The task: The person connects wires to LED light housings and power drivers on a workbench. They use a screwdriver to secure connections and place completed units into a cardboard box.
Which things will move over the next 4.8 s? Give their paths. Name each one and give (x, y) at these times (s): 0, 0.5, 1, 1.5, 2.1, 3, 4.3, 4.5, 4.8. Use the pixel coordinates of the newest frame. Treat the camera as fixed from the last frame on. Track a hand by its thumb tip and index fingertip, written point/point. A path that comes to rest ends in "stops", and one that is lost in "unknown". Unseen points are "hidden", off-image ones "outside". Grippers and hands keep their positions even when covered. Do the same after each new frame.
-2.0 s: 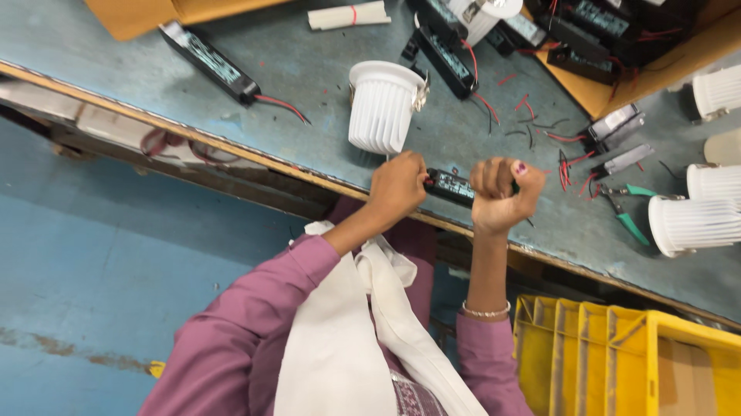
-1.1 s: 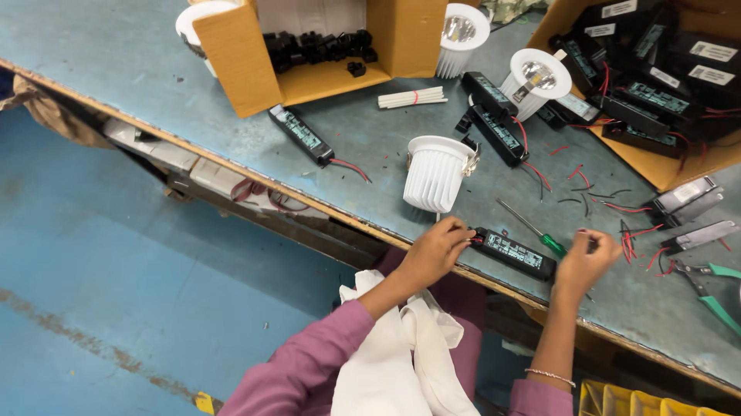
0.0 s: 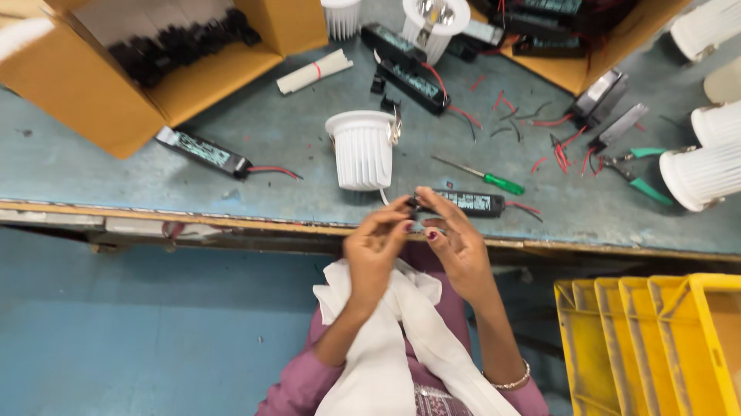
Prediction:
black LED power driver: (465, 205) (455, 199) (447, 195) (443, 190) (451, 196) (458, 211) (466, 206) (463, 200) (463, 200)
small black plastic end cap: (415, 208) (444, 198) (424, 193) (424, 191) (429, 194) (433, 204) (439, 198) stops
left hand: (401, 223)/(399, 213) (413, 214)/(411, 195) (407, 210)/(409, 197) (407, 203)/(407, 191) (409, 203)/(407, 193) (446, 211)/(426, 195) (459, 202)/(442, 191) (459, 198)/(444, 184) (426, 190)/(396, 166)
right hand: (436, 228)/(431, 195) (447, 209)/(452, 180) (421, 208)/(419, 177) (422, 205)/(418, 176) (425, 207)/(426, 185) (450, 220)/(463, 194) (460, 218)/(472, 191) (460, 210)/(474, 185) (461, 209)/(475, 184)

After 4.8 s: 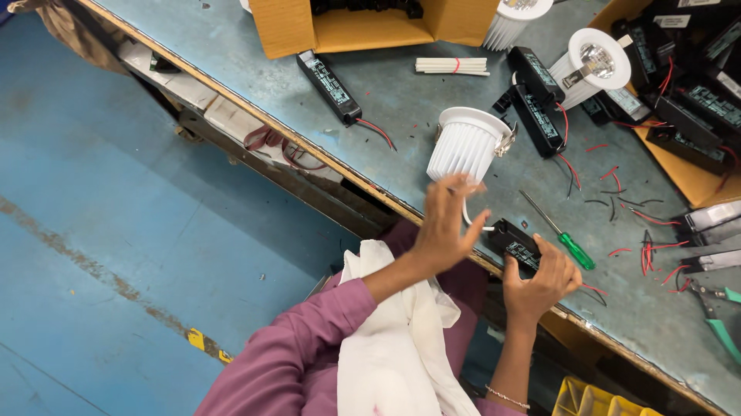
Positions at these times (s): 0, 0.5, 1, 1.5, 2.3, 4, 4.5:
white ribbed LED light housing: (467, 146) (469, 147) (455, 158) (393, 158) outside outside outside
black LED power driver: (516, 247) (521, 248) (520, 241) (505, 237) (260, 65) (264, 58) (264, 86)
small black plastic end cap: (498, 235) (503, 234) (505, 228) (492, 221) (235, 36) (242, 26) hidden
left hand: (489, 217)/(475, 180) (488, 161)/(459, 98) (465, 197)/(444, 149) (404, 193)/(378, 165) outside outside (421, 169)/(415, 146)
right hand: (508, 255)/(535, 239) (509, 257)/(537, 239) (512, 250)/(539, 232) (490, 244)/(516, 224) (267, 96)/(275, 65) (284, 85)/(287, 70) (409, 146)/(408, 139)

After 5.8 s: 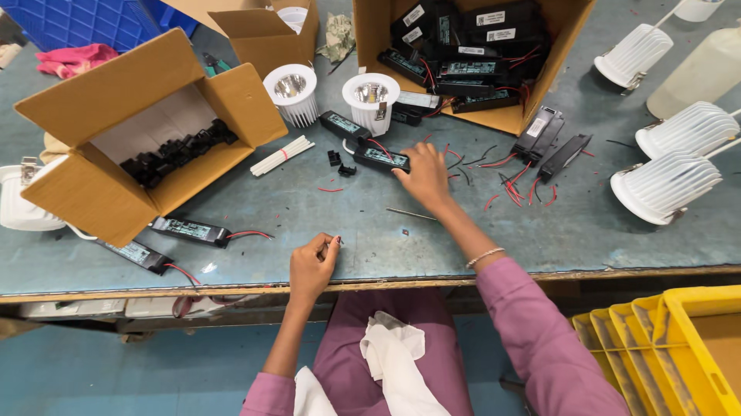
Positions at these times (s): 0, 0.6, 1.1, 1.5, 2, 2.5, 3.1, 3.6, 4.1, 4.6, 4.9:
black LED power driver: (564, 157) (564, 157) (565, 151) (574, 161) (420, 234) (427, 226) stops
white ribbed LED light housing: (662, 187) (662, 187) (662, 187) (662, 187) (662, 187) (652, 188) (501, 214) (330, 261) (283, 244) (281, 230) (286, 215)
black LED power driver: (382, 157) (353, 134) (343, 140) stops
left hand: (338, 240)/(334, 246) (331, 240)/(328, 249) (330, 240)/(326, 248) (330, 241)/(326, 249) (326, 245)/(323, 251) (325, 243)/(323, 250) (363, 260)/(355, 227) (318, 265)/(314, 225) (281, 232)/(282, 200) (307, 199)/(318, 195) (323, 185)/(325, 189)
right hand: (394, 172)/(402, 156) (358, 148)/(373, 122) (533, 142)/(559, 131) (573, 151)/(587, 135) (441, 242)/(428, 226) (660, 143)/(713, 153) (532, 208)/(554, 185) (411, 260)/(406, 229) (407, 244)/(403, 239) (397, 253)/(398, 252) (397, 252)/(398, 251)

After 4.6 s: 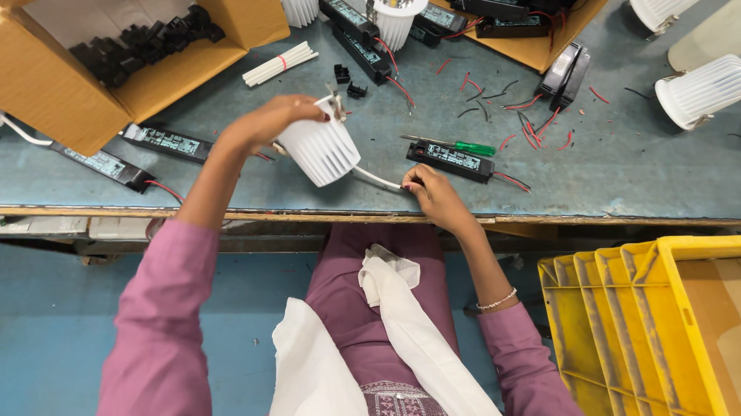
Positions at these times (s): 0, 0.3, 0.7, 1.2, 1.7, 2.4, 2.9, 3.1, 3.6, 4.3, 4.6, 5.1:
green-handled screwdriver: (454, 144) (454, 144) (454, 144) (454, 144) (454, 144) (454, 144) (454, 144) (454, 144) (454, 144) (453, 144) (522, 101) (453, 154)
white ribbed LED light housing: (317, 143) (324, 129) (348, 111) stops
left hand: (323, 117)/(330, 115) (338, 103)/(334, 110) (368, 122)/(368, 114) (402, 186)/(399, 178) (391, 187)/(388, 183) (391, 186)/(387, 179) (377, 190)/(378, 186) (378, 191)/(378, 187) (379, 192)/(379, 188) (378, 184)/(379, 180) (374, 178)/(378, 175) (361, 179)/(361, 171)
right hand: (408, 185)/(410, 184) (408, 184)/(409, 182) (411, 183)/(411, 183) (412, 180)/(415, 182) (412, 184)/(408, 179) (408, 183)/(407, 182) (413, 178)/(411, 181) (400, 187)/(396, 175) (406, 184)/(407, 183) (474, 152)/(478, 150) (557, 103)/(557, 98) (434, 168)/(447, 146)

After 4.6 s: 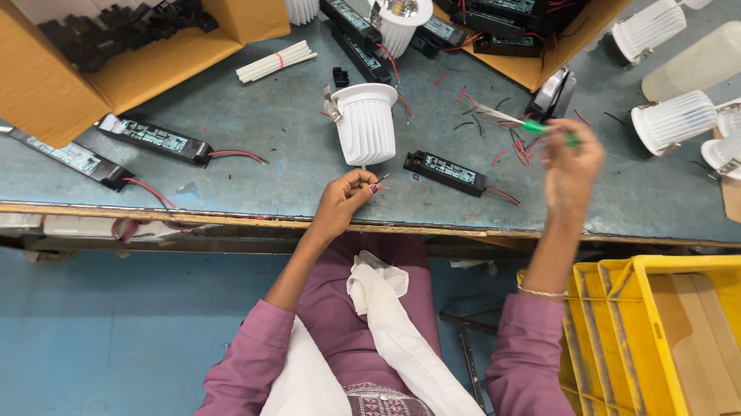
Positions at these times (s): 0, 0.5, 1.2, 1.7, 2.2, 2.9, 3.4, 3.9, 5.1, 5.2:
green-handled screwdriver: (524, 124) (456, 171) (420, 197) (416, 202) (438, 194) (471, 176) (464, 172) (455, 172) stops
black LED power driver: (446, 173) (437, 172) (418, 190) stops
left hand: (371, 188)/(375, 186) (361, 190)/(361, 183) (378, 205)/(377, 199) (380, 209)/(382, 200) (374, 205)/(374, 198) (380, 201)/(378, 192) stops
right hand: (555, 128)/(554, 122) (432, 181)/(445, 160) (402, 209)/(398, 194) (396, 206)/(396, 205) (429, 189)/(427, 196) (504, 168)/(478, 196) (496, 164)/(472, 193) (486, 163)/(465, 195) (476, 168)/(473, 196) (472, 168)/(472, 195)

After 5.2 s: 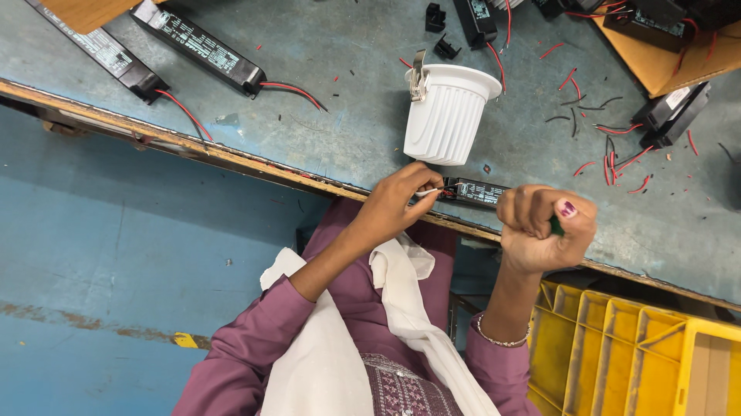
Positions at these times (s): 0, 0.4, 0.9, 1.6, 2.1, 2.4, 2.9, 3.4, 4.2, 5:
green-handled screwdriver: (555, 225) (557, 223) (563, 225) (559, 222) (546, 208) (536, 206) (531, 211) (526, 212) (533, 217) (542, 216)
right hand: (569, 209)/(552, 233) (572, 207)/(552, 230) (581, 210)/(557, 232) (575, 205)/(554, 230) (556, 184)/(541, 216) (548, 184)/(534, 215) (542, 188)/(531, 219) (532, 190)/(526, 219) (541, 195)/(531, 224) (556, 195)/(541, 223)

